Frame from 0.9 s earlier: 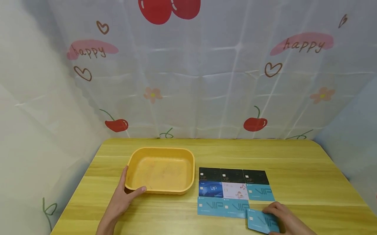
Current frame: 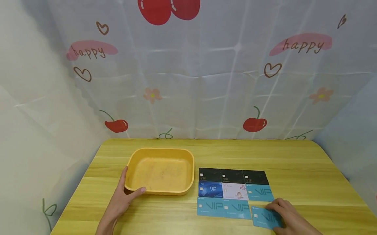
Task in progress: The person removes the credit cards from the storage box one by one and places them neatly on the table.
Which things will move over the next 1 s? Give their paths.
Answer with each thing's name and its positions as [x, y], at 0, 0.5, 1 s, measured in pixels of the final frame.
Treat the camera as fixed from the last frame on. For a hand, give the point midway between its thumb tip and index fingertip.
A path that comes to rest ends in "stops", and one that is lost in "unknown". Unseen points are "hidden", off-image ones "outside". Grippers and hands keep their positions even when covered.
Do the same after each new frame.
light blue VIP card: [267, 219] [265, 215] [264, 212]
right hand: [267, 219] [265, 214] [264, 212]

